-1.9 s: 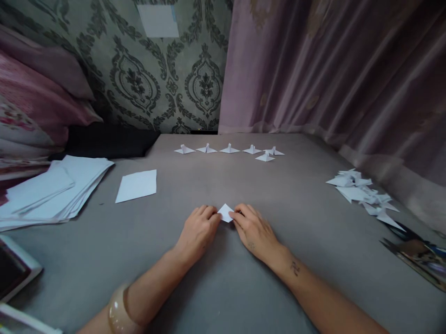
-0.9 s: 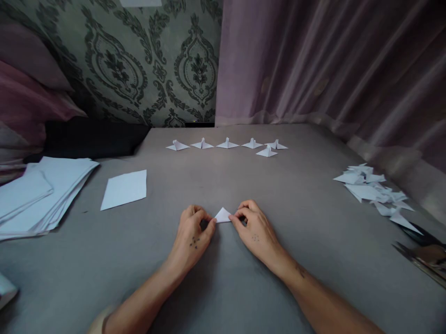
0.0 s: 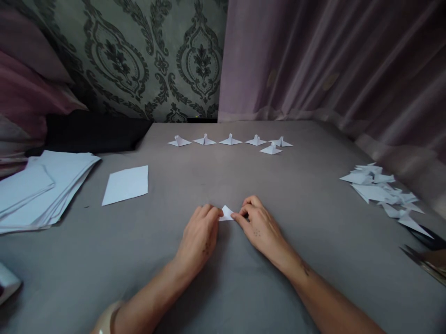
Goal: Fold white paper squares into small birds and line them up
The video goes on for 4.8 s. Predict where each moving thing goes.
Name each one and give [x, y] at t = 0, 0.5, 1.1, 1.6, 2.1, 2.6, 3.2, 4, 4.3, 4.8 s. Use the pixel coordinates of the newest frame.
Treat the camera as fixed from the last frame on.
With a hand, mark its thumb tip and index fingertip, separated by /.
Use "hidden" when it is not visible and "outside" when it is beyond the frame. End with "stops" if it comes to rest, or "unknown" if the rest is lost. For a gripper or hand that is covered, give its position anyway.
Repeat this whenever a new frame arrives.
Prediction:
small creased white paper square: [226, 213] [227, 214] [226, 214] [224, 214] [225, 215] [225, 221] [226, 217] [226, 233] [228, 237] [222, 234]
left hand: [217, 219]/[223, 221] [218, 225]/[228, 216] [213, 231]/[220, 221] [208, 234]/[214, 231] [215, 226]/[220, 215] [223, 221]/[222, 216] [222, 218]/[222, 213] [221, 222]/[224, 219] [225, 226]/[226, 221] [224, 226]/[225, 218]
right hand: [235, 213]/[240, 220] [247, 211]/[247, 215] [228, 236]/[225, 221] [221, 232]/[221, 211] [243, 222]/[234, 210] [240, 228]/[226, 228] [232, 226]/[235, 216] [230, 235]/[227, 229] [230, 236]/[226, 230] [227, 234]/[224, 234]

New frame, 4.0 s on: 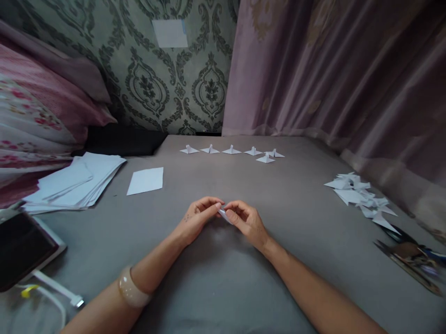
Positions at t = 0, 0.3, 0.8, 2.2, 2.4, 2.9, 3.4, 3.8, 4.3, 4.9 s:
small creased white paper square: [224, 213] [226, 216] [221, 215] [222, 206] [223, 204] [218, 196] [221, 206] [222, 202] [217, 198] [219, 197]
left hand: [221, 205]/[223, 205] [223, 207]/[225, 207] [223, 207]/[223, 204] [214, 197]/[216, 191] [220, 204]/[214, 190] [219, 202]/[218, 193] [226, 211]/[223, 203] [215, 197]/[212, 193] [211, 197]/[203, 186] [222, 216]/[224, 210]
right hand: [227, 212]/[225, 211] [227, 212]/[224, 212] [225, 215]/[223, 217] [225, 212]/[225, 210] [226, 211]/[227, 208] [227, 205]/[226, 205] [218, 213]/[223, 200] [231, 200]/[232, 195] [239, 207]/[224, 204] [240, 209]/[229, 200]

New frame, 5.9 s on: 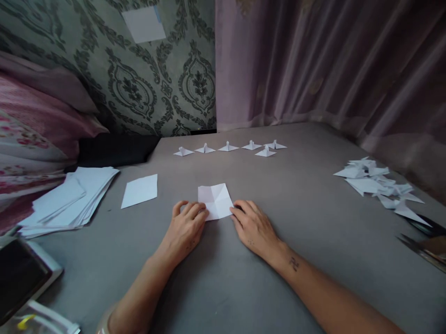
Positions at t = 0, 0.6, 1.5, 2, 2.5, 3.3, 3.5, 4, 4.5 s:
left hand: [203, 219]/[209, 218] [222, 211]/[219, 216] [220, 205]/[219, 210] stops
right hand: [235, 217]/[229, 212] [234, 215]/[229, 213] [233, 208]/[231, 211] [234, 208]/[234, 212] [240, 206]/[235, 208] [233, 213]/[232, 216] [234, 211]/[233, 215] [235, 210]/[233, 214] [243, 212]/[241, 210]

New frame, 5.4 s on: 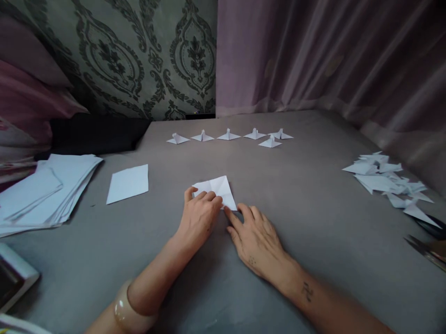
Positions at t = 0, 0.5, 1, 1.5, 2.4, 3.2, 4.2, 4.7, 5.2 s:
small creased white paper square: [217, 191] [218, 191] [216, 191] [216, 192] [230, 199] [235, 197] [228, 197] stops
left hand: [220, 204]/[219, 210] [221, 203]/[220, 209] [218, 203]/[218, 208] [207, 205]/[213, 191] [209, 212]/[219, 202] [220, 217]/[221, 218] [218, 213]/[219, 215] [217, 212]/[214, 214] [217, 218]/[229, 219]
right hand: [231, 228]/[225, 208] [232, 230]/[233, 211] [225, 226]/[222, 215] [221, 226]/[220, 207] [237, 219]/[232, 221] [235, 218]/[238, 219] [232, 209]/[234, 210] stops

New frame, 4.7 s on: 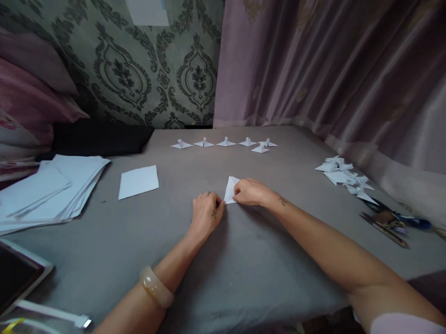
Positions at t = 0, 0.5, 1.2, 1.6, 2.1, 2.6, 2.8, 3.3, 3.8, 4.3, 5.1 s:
small creased white paper square: [231, 189] [233, 188] [239, 190] [237, 189] [236, 192] [237, 195] [242, 193] [239, 193] [240, 191] stops
left hand: [224, 202]/[220, 205] [226, 204]/[235, 205] [228, 209]/[238, 202] [228, 210]/[239, 203] [229, 210]/[239, 203] [228, 211]/[240, 205] [230, 212]/[242, 207] [229, 211]/[241, 205] [229, 212]/[240, 205] [227, 214]/[242, 206] [232, 203]/[236, 203]
right hand: [236, 197]/[236, 199] [237, 198]/[235, 199] [248, 197]/[246, 199] [243, 200]/[241, 201] [244, 197]/[237, 197] [246, 197]/[242, 197] [255, 201]/[251, 200] [243, 184]/[236, 183] [253, 208]/[242, 198] [253, 212]/[239, 203] [258, 212]/[243, 201]

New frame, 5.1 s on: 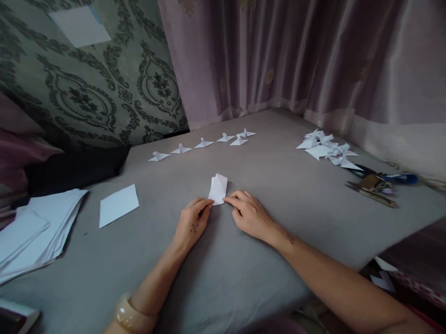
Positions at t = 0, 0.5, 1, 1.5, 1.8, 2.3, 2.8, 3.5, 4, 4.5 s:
small creased white paper square: [218, 189] [218, 189] [216, 189] [212, 190] [212, 190] [213, 191] [205, 189] [201, 202] [200, 211] [191, 203]
left hand: [210, 205]/[216, 204] [209, 205]/[216, 204] [205, 207]/[215, 205] [190, 205]/[199, 201] [190, 205]/[198, 200] [190, 206]/[199, 203] [189, 202]/[194, 196] [193, 206]/[196, 194] [201, 205]/[202, 202] [185, 202]/[181, 199]
right hand: [238, 208]/[222, 200] [232, 215]/[218, 206] [223, 219]/[214, 205] [215, 219]/[207, 205] [208, 220]/[202, 205] [220, 216]/[218, 204] [216, 192]/[217, 194] [213, 199]/[215, 197] [210, 205]/[208, 203] [208, 215]/[201, 211]

